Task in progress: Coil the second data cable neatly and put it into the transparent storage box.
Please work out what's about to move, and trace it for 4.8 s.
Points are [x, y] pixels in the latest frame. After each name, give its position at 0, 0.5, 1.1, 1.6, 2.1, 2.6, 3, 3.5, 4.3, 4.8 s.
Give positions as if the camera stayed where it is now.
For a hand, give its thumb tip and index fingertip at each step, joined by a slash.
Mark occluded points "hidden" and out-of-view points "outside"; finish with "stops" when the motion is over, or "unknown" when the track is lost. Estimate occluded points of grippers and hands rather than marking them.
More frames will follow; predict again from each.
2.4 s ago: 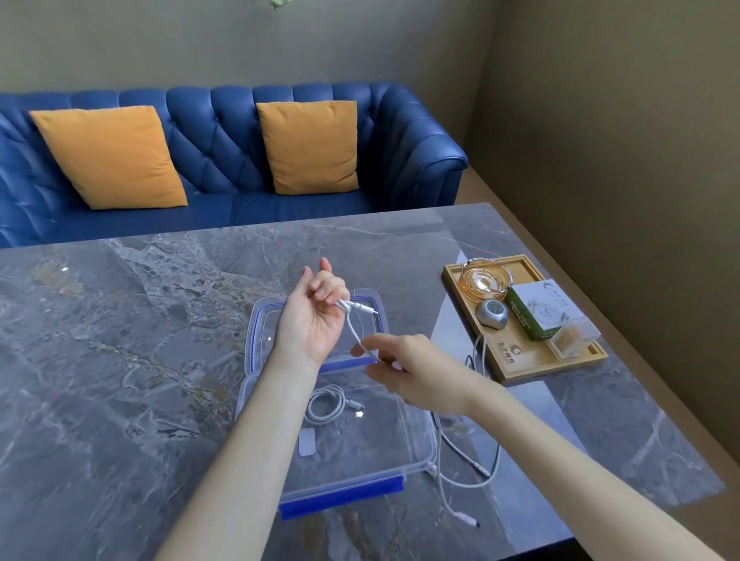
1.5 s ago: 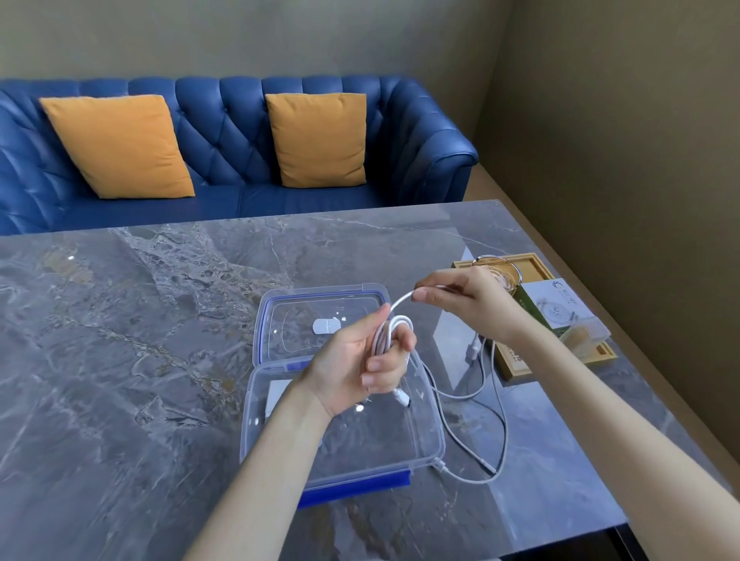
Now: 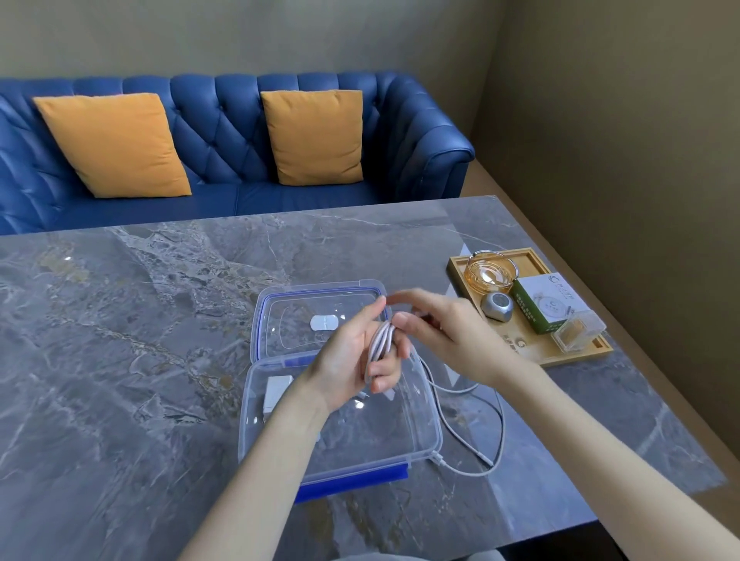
white data cable: [382, 344] [400, 331] [401, 331] [411, 352] [399, 356] [399, 353] [402, 355] [398, 354] [384, 397] [359, 412]
left hand: [390, 298]/[409, 358] [415, 321]/[409, 319] [381, 325]/[398, 344] [391, 336]/[383, 368] [380, 339]/[384, 365] [389, 333]/[407, 349] [379, 328]/[393, 356] [375, 321]/[395, 341] [400, 349]/[395, 378] [343, 399]/[355, 399]
right hand: [392, 313]/[386, 309] [409, 295]/[421, 328] [420, 292]/[427, 333] [414, 282]/[427, 316] [397, 334]/[387, 328] [399, 342]/[399, 343] [401, 339]/[390, 322] [394, 334]/[390, 343] [399, 394]/[440, 406] [376, 397]/[381, 403]

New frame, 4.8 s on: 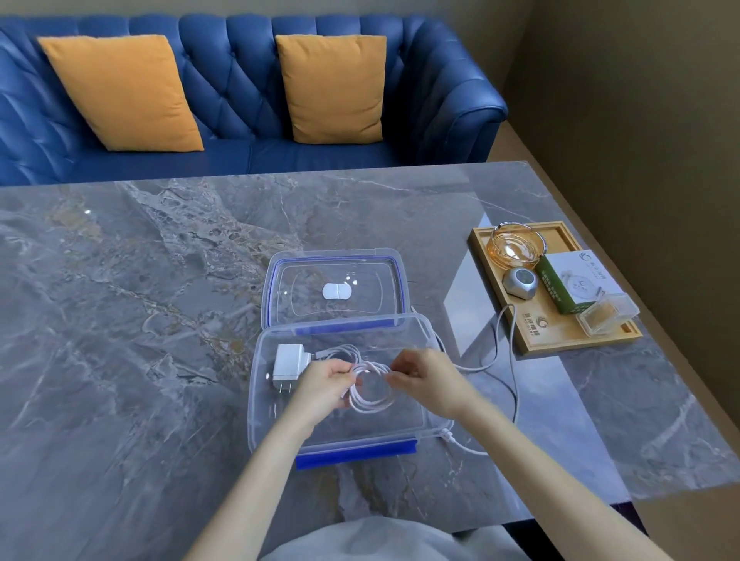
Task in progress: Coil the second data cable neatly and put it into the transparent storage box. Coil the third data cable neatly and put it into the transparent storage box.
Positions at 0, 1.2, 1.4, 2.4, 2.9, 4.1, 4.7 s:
white data cable: [370, 386] [333, 411] [335, 413] [350, 414] stops
white data cable with orange USB plug: [497, 364] [497, 364] [497, 364] [497, 364] [492, 372] [462, 354] [465, 292]
left hand: [354, 372]/[367, 373] [309, 392]/[315, 398] [316, 393]/[316, 406] [490, 409]/[493, 391] [485, 412]/[489, 410] [443, 233]/[457, 246] [446, 283]/[485, 313]
right hand: [388, 373]/[393, 378] [347, 400]/[353, 402] [353, 396]/[353, 397] [507, 434]/[512, 397] [507, 435]/[513, 440] [446, 324]/[438, 366] [444, 293]/[476, 309]

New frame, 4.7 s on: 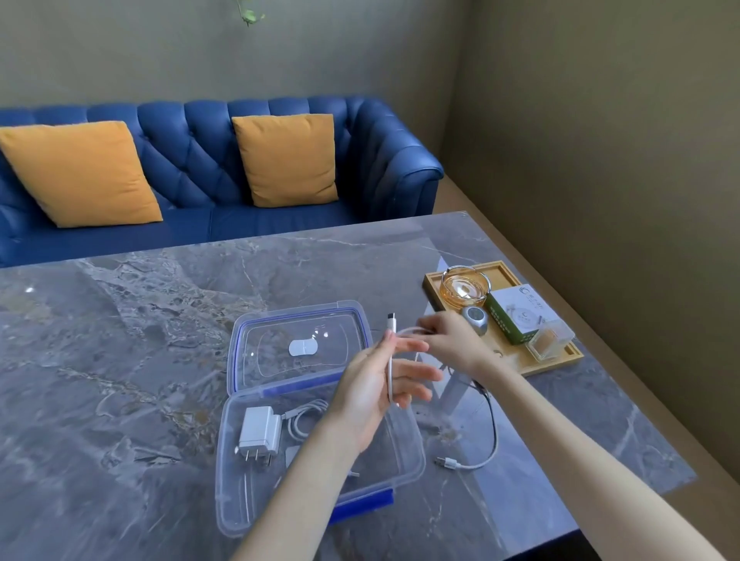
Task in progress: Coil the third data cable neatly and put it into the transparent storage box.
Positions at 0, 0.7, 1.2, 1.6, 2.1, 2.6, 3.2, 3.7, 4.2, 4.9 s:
white data cable with orange USB plug: [416, 335] [356, 379] [393, 362] [368, 372] [368, 367] [385, 402] [369, 358] [403, 401] [388, 393] [398, 389]
left hand: [396, 329]/[431, 353] [338, 302]/[366, 299] [379, 361]/[403, 367] [360, 334]/[385, 334] [360, 324]/[384, 320] [386, 374]/[408, 389] [357, 321]/[385, 321] [411, 372]/[436, 395] [380, 367]/[409, 369] [385, 351]/[426, 371]
right hand: [397, 339]/[429, 349] [378, 396]/[393, 405] [392, 360]/[413, 359] [371, 361]/[372, 361] [394, 433]/[394, 438] [409, 344]/[398, 356] [377, 394]/[378, 420] [409, 382]/[432, 392] [401, 338]/[410, 369] [400, 396]/[436, 411]

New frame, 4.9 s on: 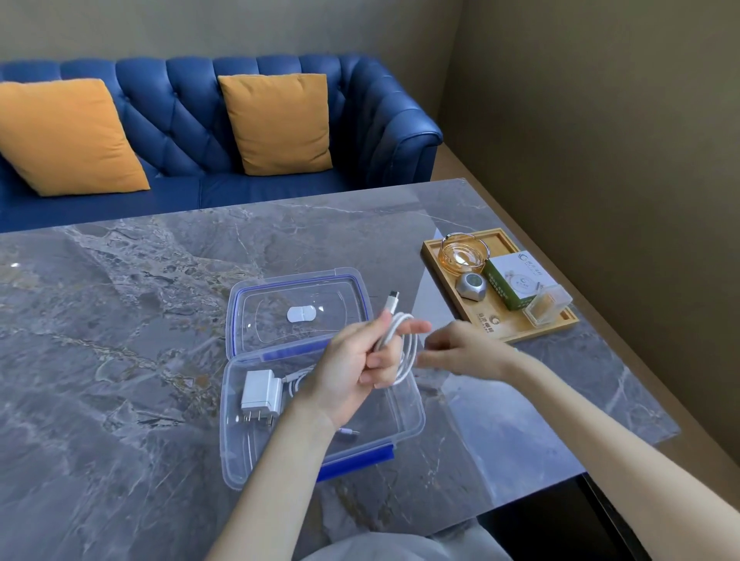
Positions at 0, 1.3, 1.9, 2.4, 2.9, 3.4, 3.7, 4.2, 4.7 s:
white data cable with orange USB plug: [400, 349] [400, 365] [394, 358] [381, 357] [378, 354] [370, 354] [372, 353] [381, 363] [371, 348]
left hand: [389, 310]/[429, 328] [388, 329]/[393, 353] [353, 344]/[374, 338] [374, 361]/[377, 366] [362, 345]/[358, 356] [357, 340]/[370, 347] [354, 334]/[365, 332] [364, 355]/[371, 348] [346, 347]/[352, 336]
right hand: [403, 355]/[438, 370] [397, 340]/[373, 338] [402, 338]/[387, 346] [387, 332]/[376, 347] [384, 333]/[371, 345] [379, 334]/[360, 338] [382, 333]/[369, 344] [390, 342]/[376, 349] [405, 342]/[392, 344]

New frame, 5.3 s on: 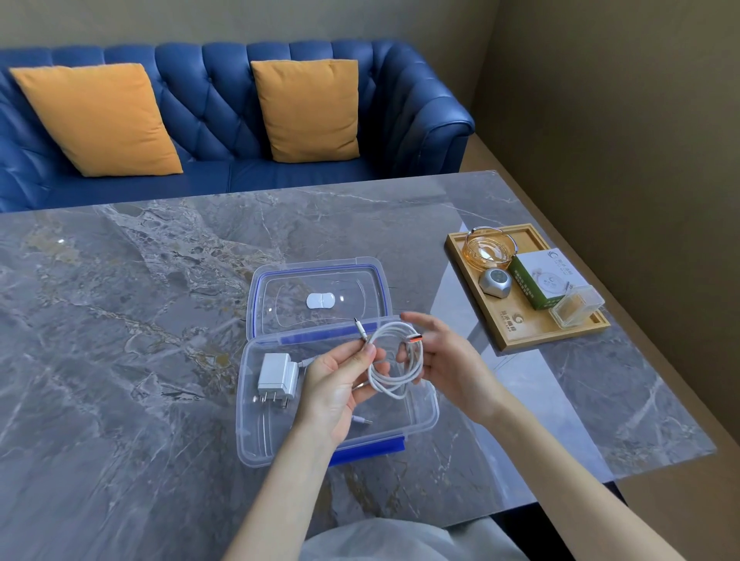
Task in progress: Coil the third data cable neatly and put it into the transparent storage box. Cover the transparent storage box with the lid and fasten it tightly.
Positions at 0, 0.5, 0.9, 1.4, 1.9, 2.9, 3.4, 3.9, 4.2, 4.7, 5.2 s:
white data cable with orange USB plug: [393, 356] [398, 358] [401, 380] [405, 399] [386, 392] [370, 375] [379, 372] stops
left hand: [376, 349]/[383, 341] [378, 353]/[382, 338] [393, 364]/[404, 342] [391, 369]/[401, 372] [374, 372]/[382, 366] [359, 359]/[357, 346] [374, 353]/[373, 347] [370, 350]/[363, 346] [349, 319]/[347, 318] [273, 301]/[280, 273] [252, 296]/[264, 271]
right hand: [412, 344]/[390, 321] [440, 313]/[430, 304] [421, 350]/[409, 349] [425, 386]/[404, 389] [409, 375]/[393, 360] [389, 367]/[388, 359] [393, 379]/[385, 374] [393, 361]/[379, 353] [388, 306]/[380, 300] [391, 311]/[391, 293] [391, 301]/[389, 280]

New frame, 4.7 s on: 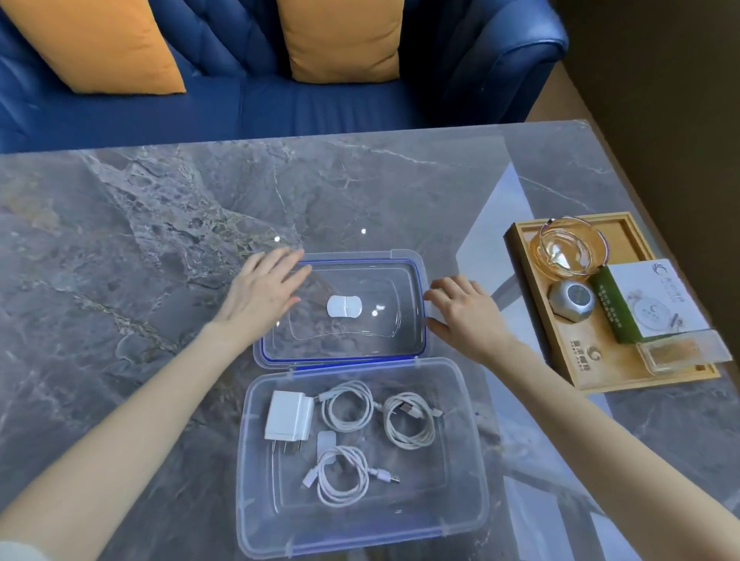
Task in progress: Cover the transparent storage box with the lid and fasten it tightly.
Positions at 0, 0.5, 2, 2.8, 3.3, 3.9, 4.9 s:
transparent box lid with blue seal: [343, 307] [344, 308] [363, 441] [358, 447] [359, 465] [361, 441] [361, 434]
left hand: [286, 308]/[295, 272] [261, 296]/[275, 262] [217, 524]/[241, 477] [256, 513]/[246, 470] [288, 540]/[285, 484] [308, 560]/[332, 493] [330, 384]/[313, 372]
right hand: [433, 332]/[434, 308] [433, 316]/[432, 285] [463, 433]/[470, 404] [463, 433]/[462, 396] [399, 527]/[397, 467] [408, 555]/[386, 490] [384, 384]/[392, 359]

